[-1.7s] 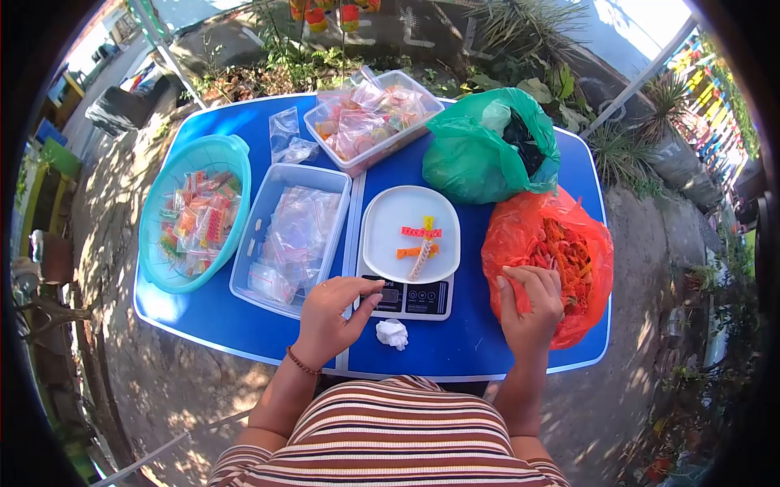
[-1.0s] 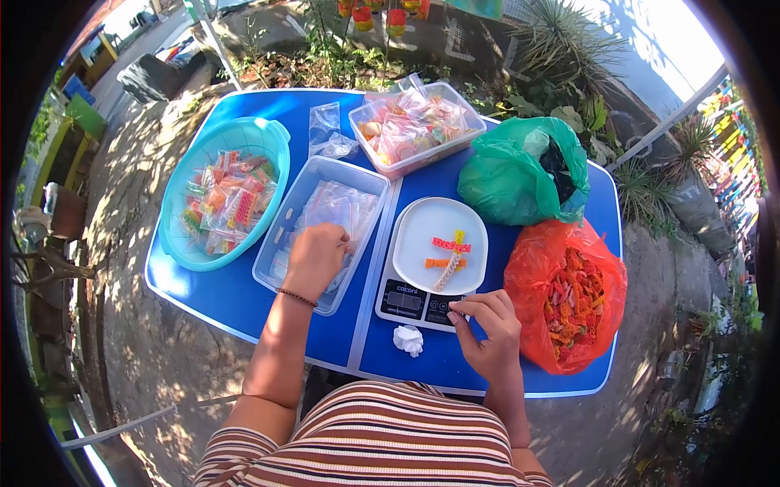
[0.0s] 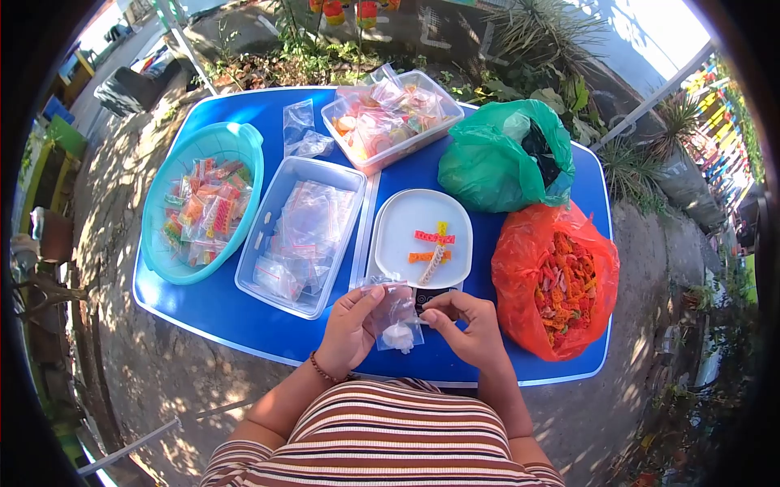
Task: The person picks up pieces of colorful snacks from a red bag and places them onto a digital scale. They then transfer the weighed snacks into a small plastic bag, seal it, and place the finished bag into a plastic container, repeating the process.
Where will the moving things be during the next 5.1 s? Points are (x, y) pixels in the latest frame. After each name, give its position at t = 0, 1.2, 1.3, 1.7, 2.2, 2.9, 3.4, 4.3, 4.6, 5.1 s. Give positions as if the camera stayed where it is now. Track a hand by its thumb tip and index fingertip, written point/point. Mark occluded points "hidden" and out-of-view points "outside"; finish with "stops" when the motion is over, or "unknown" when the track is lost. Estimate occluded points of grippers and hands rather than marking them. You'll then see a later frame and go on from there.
small clear zip bag: (394, 310) (412, 314) (407, 316) (397, 315) (399, 316) (411, 317) (411, 318) (402, 317) (401, 311) (412, 325)
white lattice snack stick: (433, 264) hidden hidden (391, 323) (394, 327) (398, 334) (399, 333) (399, 331) hidden hidden
orange lattice snack stick: (427, 257) (427, 257) (427, 257) (424, 251) (430, 298) (430, 295) (428, 301) (390, 328) (396, 330) (407, 333)
red lattice snack stick: (434, 237) (434, 237) (434, 237) (434, 237) (434, 237) (434, 237) (434, 237) (424, 239) (451, 263) (428, 280)
left hand: (374, 289)/(396, 282) (411, 310)/(414, 302) (410, 306)/(415, 302) (390, 290)/(404, 288) (406, 304)/(410, 292) (407, 303)/(417, 297) (402, 295)/(417, 294) (397, 302)/(394, 288) (405, 299)/(403, 283) (414, 310)/(418, 298)
right hand: (427, 313)/(427, 310) (428, 307)/(429, 302) (423, 315)/(421, 306) (451, 254)/(442, 236) (454, 299)/(446, 285) (442, 295)/(451, 292) (447, 292)/(453, 288) (437, 254)/(438, 236) (446, 274)/(461, 243) (426, 293)/(442, 267)

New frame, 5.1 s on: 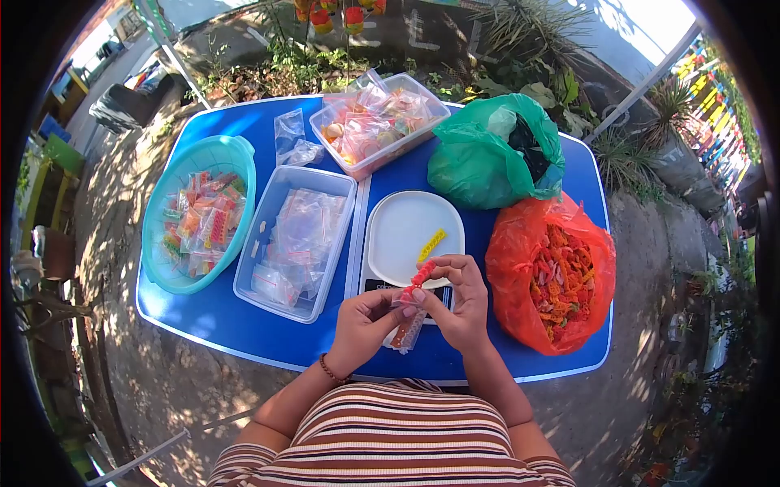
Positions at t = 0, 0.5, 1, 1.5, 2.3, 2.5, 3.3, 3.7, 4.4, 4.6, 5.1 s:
small clear zip bag: (406, 325) (410, 323) (395, 315) (399, 322) (408, 324) (403, 324) (414, 310) (419, 311) (422, 310) (421, 310) (418, 321)
orange lattice snack stick: (401, 332) (402, 333) (385, 321) hidden hidden hidden hidden hidden hidden hidden hidden
red lattice snack stick: (418, 279) (416, 301) (397, 320) hidden hidden hidden hidden hidden hidden hidden hidden
yellow lattice snack stick: (431, 246) (431, 246) (432, 247) (431, 278) (426, 303) (405, 324) (419, 311) (422, 314) (422, 313) (425, 312) hidden
left hand: (407, 309)/(411, 298) (401, 299)/(415, 296) (384, 283)/(404, 287) (407, 311)/(404, 295) (402, 296)/(416, 292) (400, 295)/(415, 293) (406, 307)/(411, 294) (404, 311)/(409, 293) (406, 307)/(409, 298) (405, 304)/(405, 301) (412, 315)/(413, 312)
right hand: (418, 292)/(432, 265) (428, 287)/(432, 282) (440, 258)/(427, 246) (432, 277)/(448, 253) (429, 293)/(443, 284) (415, 307)/(422, 301) (427, 312)/(433, 303) (424, 316)/(427, 306) (434, 304)/(439, 300) (430, 307)/(439, 304) (426, 315)/(431, 312)

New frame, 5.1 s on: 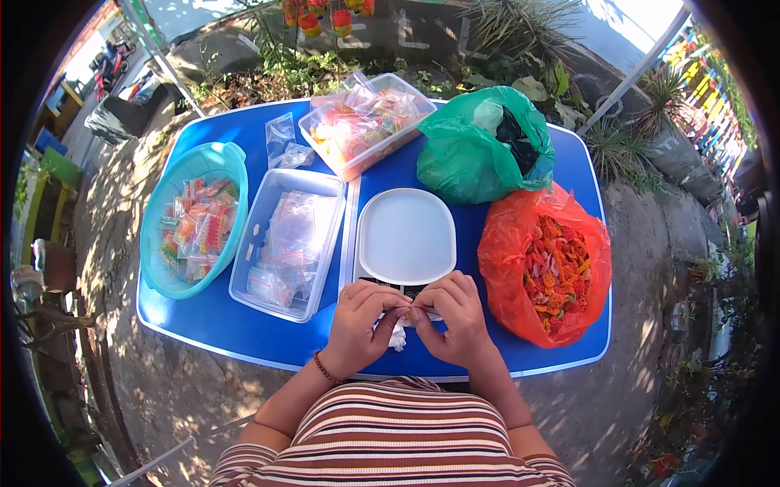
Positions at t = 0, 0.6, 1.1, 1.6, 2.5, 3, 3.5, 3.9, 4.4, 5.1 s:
small clear zip bag: (408, 317) (413, 316) (421, 311) (328, 303) hidden hidden hidden hidden hidden hidden
orange lattice snack stick: hidden hidden hidden hidden hidden hidden hidden hidden (424, 241) (409, 223)
orange lattice snack stick: hidden hidden hidden hidden hidden hidden hidden hidden (423, 247) (404, 243)
left hand: (403, 311)/(403, 308) (409, 315)/(409, 312) (415, 323)/(416, 310) (336, 333)/(323, 311) (349, 314)/(346, 285) (481, 331)/(506, 304) (489, 344)/(502, 322) (479, 336)/(493, 319) (434, 328)/(444, 313) (444, 335)/(456, 320)
right hand: (417, 310)/(421, 306) (418, 313)/(423, 309) (430, 319)/(425, 301) (344, 329)/(337, 312) (373, 310)/(364, 284) (551, 307)/(558, 295) (547, 281)/(551, 270) (546, 255)/(549, 247) (441, 252)/(438, 241) (581, 277)/(586, 267)

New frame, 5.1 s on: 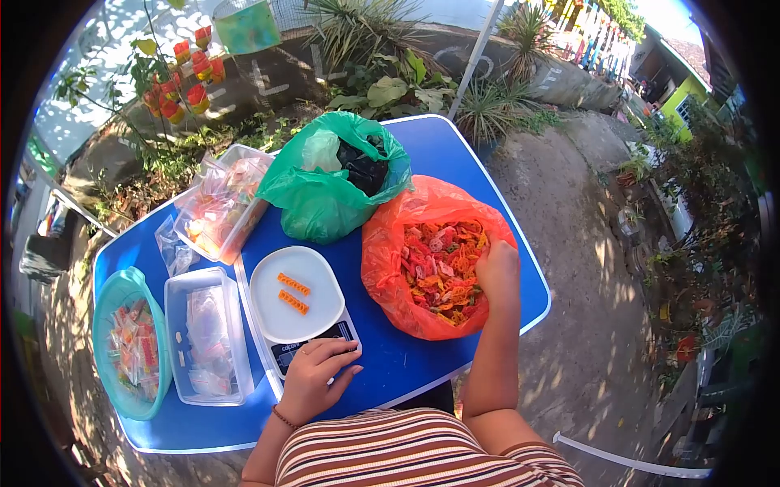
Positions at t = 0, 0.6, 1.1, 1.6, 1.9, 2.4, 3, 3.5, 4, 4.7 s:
white lattice snack stick: hidden hidden hidden hidden (443, 252) (306, 295) (262, 306) stops
left hand: (357, 371)/(359, 355) (358, 371)/(358, 357) (355, 373)/(357, 356) (357, 374)/(358, 360) (358, 378)/(358, 363) (337, 384)/(336, 366) (277, 375)/(270, 357) (282, 380)/(274, 360) (244, 368)/(223, 346) (263, 360)/(241, 338)
right hand: (482, 253)/(484, 241) (455, 252)/(456, 240) (452, 241)/(452, 231) (457, 251)/(461, 242) (448, 256)/(451, 247) (317, 295)/(311, 283) (337, 300)/(324, 285) (333, 332)/(327, 324) (300, 305)/(300, 296) (328, 289)/(324, 281)

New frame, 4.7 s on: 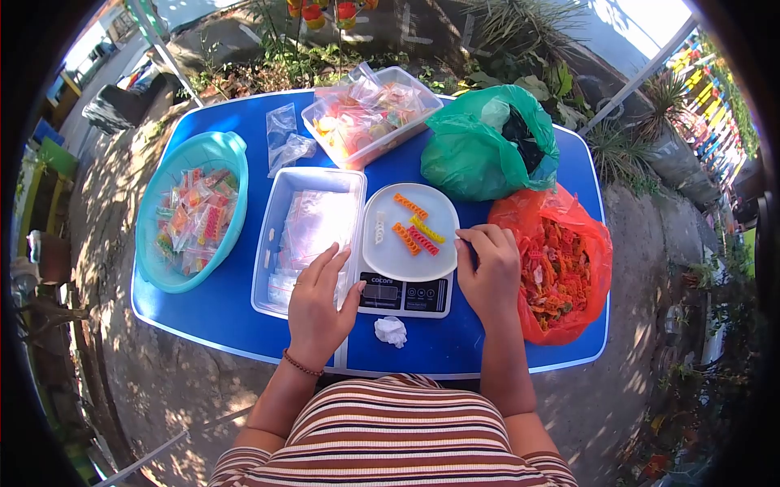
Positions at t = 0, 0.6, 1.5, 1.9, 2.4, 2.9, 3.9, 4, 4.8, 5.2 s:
orange lattice snack stick: (411, 206) (486, 227) hidden hidden hidden hidden hidden hidden hidden hidden
red lattice snack stick: (423, 241) (423, 241) (423, 241) (423, 241) (423, 241) (423, 241) (417, 237) (422, 238) (398, 329) (391, 325)
small clear zip bag: hidden hidden hidden hidden hidden (410, 303) (363, 304) (369, 306) (391, 321) (381, 315)
left hand: (358, 283)/(347, 251) (346, 287)/(331, 256) (359, 293)/(351, 264) (351, 287)/(346, 259) (336, 254)/(333, 237) (383, 302)/(385, 295) (369, 290)/(368, 283) (382, 297)/(378, 287) (403, 314)/(402, 299) (376, 288)/(388, 282)
right hand: (462, 243)/(461, 234) (499, 247)/(504, 234) (447, 294)/(451, 284) (447, 296)/(451, 287) (439, 303)/(442, 294) (415, 309)/(413, 299) (428, 246)/(422, 228) (427, 246)/(425, 226) (415, 304)/(409, 300) (417, 253)/(421, 241)

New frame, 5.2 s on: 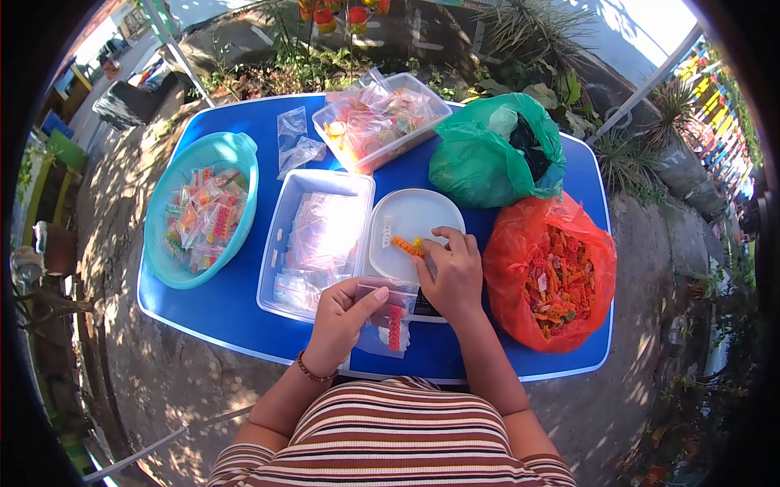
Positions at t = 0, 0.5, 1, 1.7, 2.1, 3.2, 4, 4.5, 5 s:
orange lattice snack stick: (407, 246) (417, 280) (417, 302) (405, 315) (391, 321) hidden (390, 335) hidden hidden
white lattice snack stick: (386, 233) (386, 233) (386, 233) (386, 233) (386, 233) (386, 233) (386, 233) (419, 256) (429, 298)
yellow lattice snack stick: (419, 243) (419, 243) (419, 243) (419, 243) (430, 247) (444, 284) (398, 336) hidden hidden
small clear zip bag: (385, 318) (390, 315) (402, 328) (402, 323) (399, 315) (409, 316) (407, 321) (403, 318) (421, 321)
left hand: (381, 291)/(393, 285) (398, 310)/(396, 292) (413, 325)/(411, 310) (409, 312)/(412, 297) (389, 294)/(398, 290) (409, 315)/(408, 294) (398, 305)/(408, 293) (401, 307)/(410, 299) (418, 311)/(430, 295)
right hand: (423, 258)/(427, 246) (433, 277)/(436, 264) (432, 297)/(432, 287) (418, 312)/(417, 303) (435, 256)/(431, 240) (456, 288)/(466, 272) (424, 247)/(411, 231) (440, 259)/(427, 250) (448, 298)/(446, 288)

